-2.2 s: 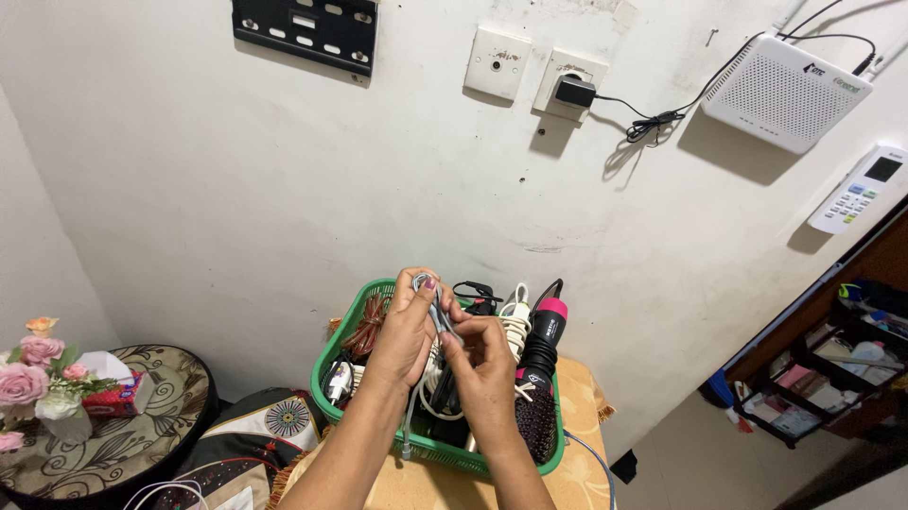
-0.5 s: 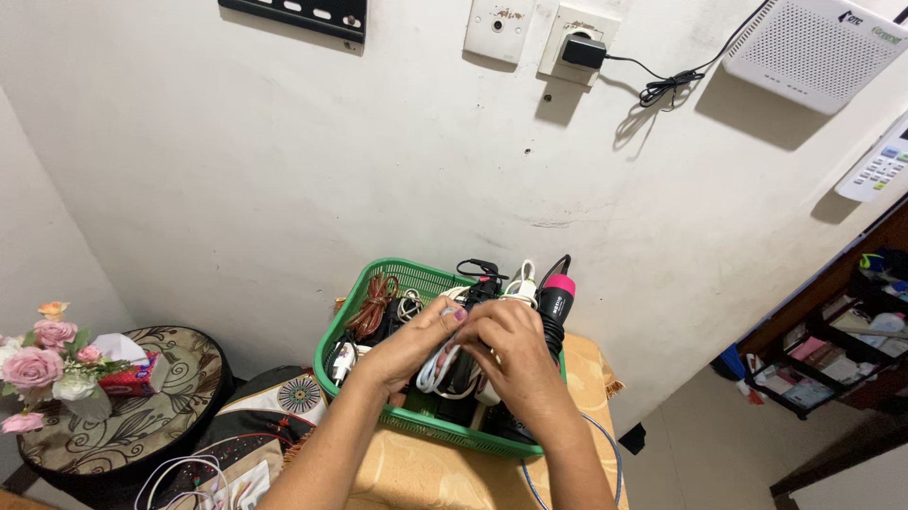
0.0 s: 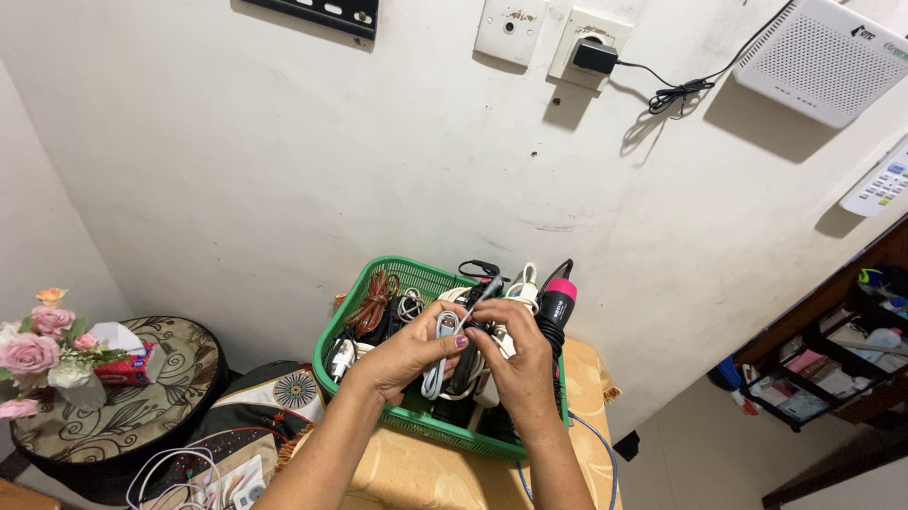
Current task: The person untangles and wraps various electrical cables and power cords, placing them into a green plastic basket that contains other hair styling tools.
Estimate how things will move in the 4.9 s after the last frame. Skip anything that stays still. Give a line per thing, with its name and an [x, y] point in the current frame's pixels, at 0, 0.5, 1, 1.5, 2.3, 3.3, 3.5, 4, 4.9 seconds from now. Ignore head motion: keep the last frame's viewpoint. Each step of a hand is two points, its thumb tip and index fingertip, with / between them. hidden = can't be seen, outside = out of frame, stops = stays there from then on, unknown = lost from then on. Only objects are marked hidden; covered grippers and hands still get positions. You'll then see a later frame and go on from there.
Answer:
gray cable: [441, 348] [438, 358] [425, 343] [438, 335] [470, 351] [491, 349] [498, 356] [458, 329] [436, 343]
blue USB cable: [610, 460] [610, 460] [610, 460] [610, 460] [610, 460] [610, 460] [610, 460] [610, 460] outside
left hand: [467, 337]/[467, 317] [457, 334]/[462, 330] [426, 295]/[446, 287] [435, 298]/[447, 282] [475, 372]/[477, 340] [490, 362]/[482, 358] [496, 369]/[490, 368] [469, 345]/[466, 345] [448, 352]/[448, 354]
right hand: [471, 331]/[479, 318] [466, 328]/[470, 310] [447, 324]/[445, 314] [431, 343]/[439, 320] [468, 348]/[472, 338] [500, 353]/[497, 332] [499, 352]/[500, 339] [607, 366]/[607, 374] [583, 431]/[591, 420]

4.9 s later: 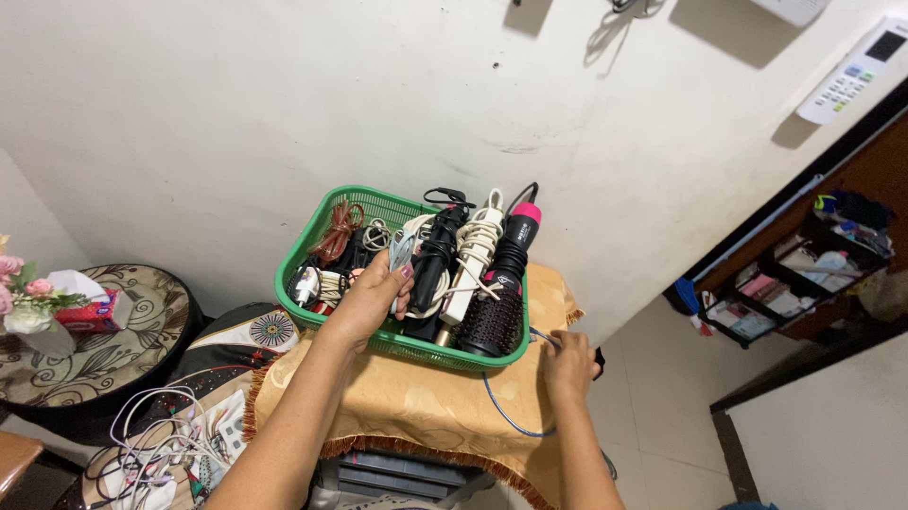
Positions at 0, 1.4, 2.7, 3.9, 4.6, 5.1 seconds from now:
gray cable: [399, 261] [392, 205] [388, 213] [349, 190] [364, 233] [397, 255]
blue USB cable: [525, 404] [451, 211] [365, 197] [341, 213] [368, 234] [394, 232]
left hand: [412, 269]/[411, 271] [400, 223]/[403, 221] [394, 227]/[403, 227] [350, 168]/[370, 195] [381, 237]/[385, 244] [404, 275]/[402, 279]
right hand: [547, 346]/[555, 336] [473, 247]/[467, 257] [391, 229]/[394, 225] [416, 270]/[413, 274] [411, 267]/[413, 262] [439, 220]/[430, 233]

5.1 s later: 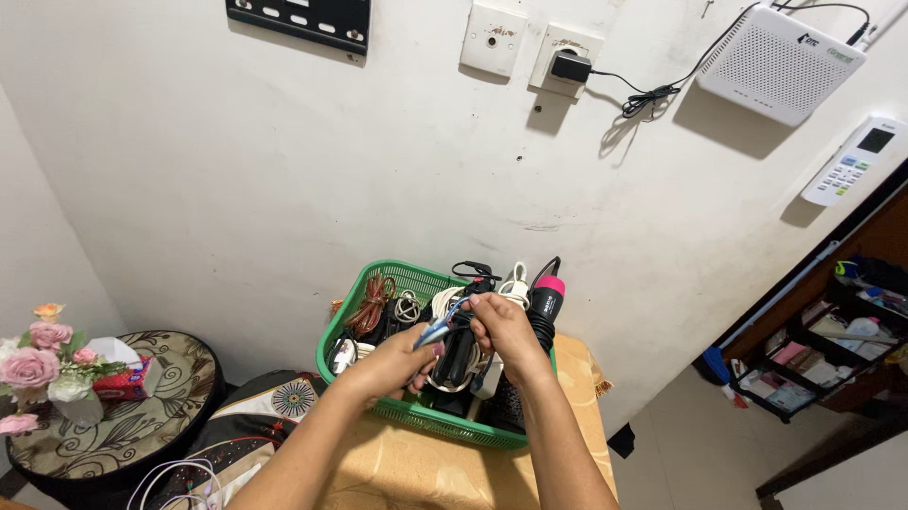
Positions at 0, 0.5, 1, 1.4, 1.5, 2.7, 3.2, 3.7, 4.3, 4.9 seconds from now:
gray cable: [434, 330] [421, 312] [422, 311] [433, 314] [433, 315] [398, 287] [409, 308] [408, 315] [430, 334] [437, 342]
blue USB cable: [444, 323] [428, 314] [430, 328] [437, 330] [436, 331] [402, 303] [413, 315] [411, 321] [431, 335] [437, 343]
left hand: [441, 349]/[438, 353] [425, 327]/[416, 321] [420, 337]/[415, 302] [429, 354]/[427, 307] [435, 361]/[428, 308] [410, 280]/[417, 282] [424, 302]/[442, 296] [427, 312]/[437, 310] [438, 370]/[429, 308] [437, 367]/[439, 358]
right hand: [474, 297]/[464, 309] [442, 311]/[436, 317] [420, 321]/[432, 323] [423, 324]/[428, 293] [425, 322]/[428, 295] [445, 342]/[446, 342] [440, 328]/[447, 304] [431, 339]/[427, 322] [414, 342]/[420, 322] [425, 337]/[434, 329]

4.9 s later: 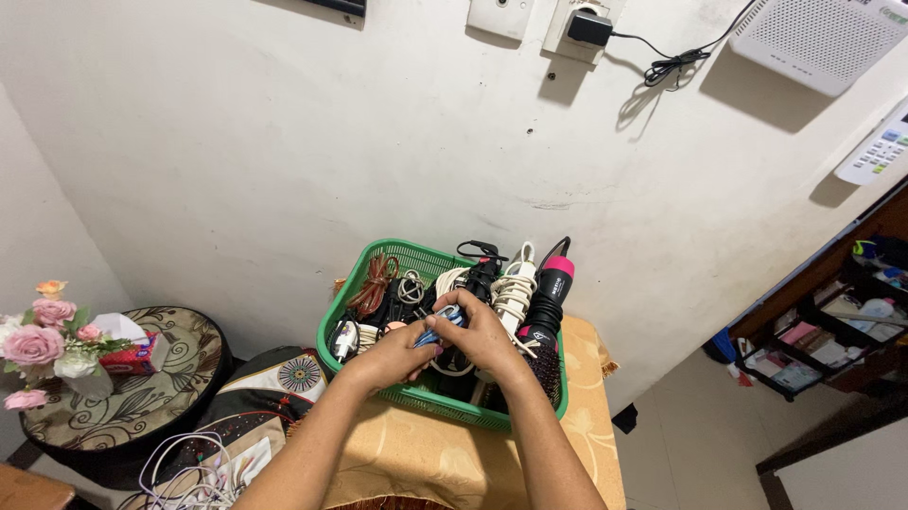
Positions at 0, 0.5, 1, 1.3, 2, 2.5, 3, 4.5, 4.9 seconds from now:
gray cable: [440, 324] [441, 315] [437, 270] [447, 212] [463, 224] [454, 231] [455, 241] [449, 247] [448, 244]
blue USB cable: [440, 326] [441, 317] [437, 271] [447, 213] [463, 226] [455, 231] [457, 242] stops
small rubber band: hidden hidden hidden hidden hidden hidden hidden [593, 354] [492, 256]
left hand: [440, 350]/[442, 341] [440, 329]/[439, 320] [421, 267]/[426, 248] [426, 204]/[436, 163] [461, 246]/[451, 236] [452, 246]/[449, 253] [458, 253]/[454, 261] [458, 261]/[456, 266] [460, 255]/[465, 261]
right hand: [428, 320]/[436, 312] [431, 317]/[442, 306] [432, 261]/[443, 251] [437, 207]/[451, 196] [447, 225]/[458, 214] [495, 229]/[504, 210] [576, 401]/[572, 403] [594, 358]/[592, 360] [493, 255]/[492, 256]

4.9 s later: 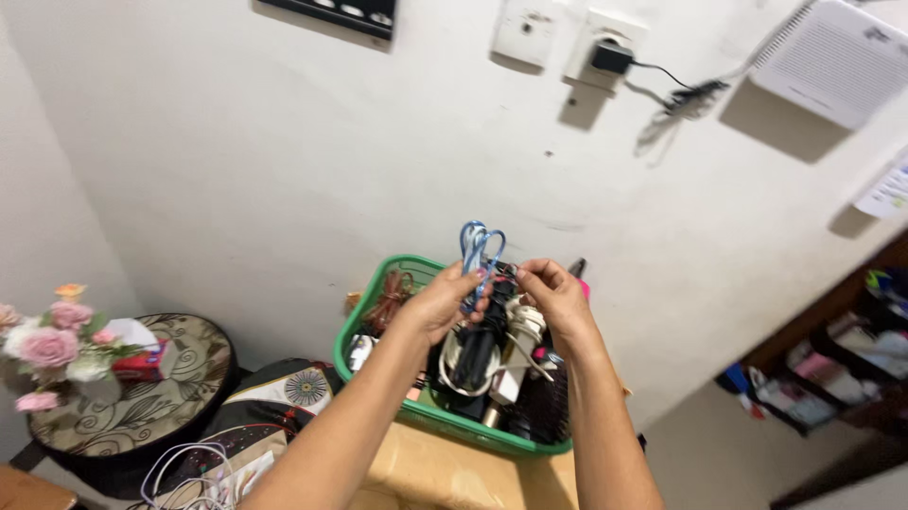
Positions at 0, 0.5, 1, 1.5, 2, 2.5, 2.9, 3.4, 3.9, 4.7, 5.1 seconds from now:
gray cable: [474, 259] [458, 251] [440, 241] [444, 252] [456, 264] [448, 276] [456, 280] [467, 286] [466, 301] [449, 281] [446, 275]
blue USB cable: [478, 262] [463, 254] [444, 247] [449, 257] [457, 267] [452, 276] [457, 280] [467, 287] [466, 301] [449, 283] [447, 277]
small rubber band: [516, 272] [478, 267] [480, 297] [491, 264] [472, 266] [472, 273] hidden hidden hidden hidden hidden
left hand: [485, 270]/[490, 276] [468, 260]/[473, 267] [450, 249]/[458, 256] [451, 262]/[457, 269] [465, 285]/[469, 284] [448, 302]/[450, 299] [455, 306]/[448, 301] [462, 316]/[462, 318] [460, 319]/[456, 313] [454, 312]/[457, 304] [454, 303]/[449, 308]
right hand: [518, 272]/[516, 273] [482, 271]/[483, 272] [486, 280]/[487, 293] [503, 260]/[499, 234] [474, 247]/[465, 235] [496, 242]/[468, 243] [451, 265]/[453, 253] [453, 276]/[456, 269] [477, 261]/[460, 265] [451, 275]/[463, 270] [455, 276]/[468, 269]

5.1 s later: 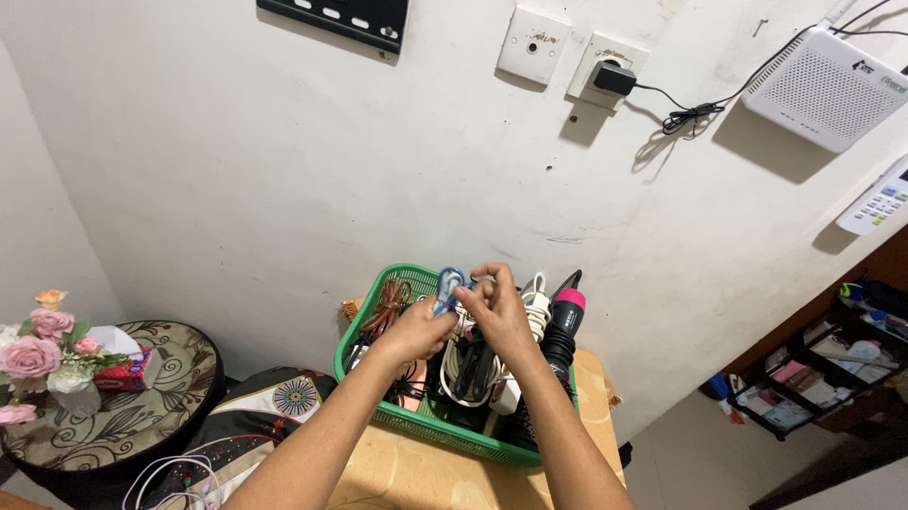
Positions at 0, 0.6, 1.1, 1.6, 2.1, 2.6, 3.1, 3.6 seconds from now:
gray cable: [448, 289] [443, 281] [455, 316] [432, 300] [441, 304] [394, 290] [413, 338] [406, 363]
blue USB cable: [450, 290] [446, 284] [455, 318] [434, 301] [441, 307] [394, 294] [413, 341] [406, 367]
left hand: [455, 317]/[450, 321] [463, 301]/[453, 305] [444, 343]/[443, 320] [434, 321]/[431, 313] [439, 304]/[445, 306] [391, 292]/[387, 288] [407, 346]/[397, 327] [404, 366]/[398, 346]
right hand: [459, 291]/[471, 283] [487, 297]/[480, 273] [444, 305]/[443, 299] [466, 299]/[474, 273] [429, 279]/[449, 284] [399, 352]/[409, 336] [427, 341]/[429, 337] [427, 344]/[418, 331]

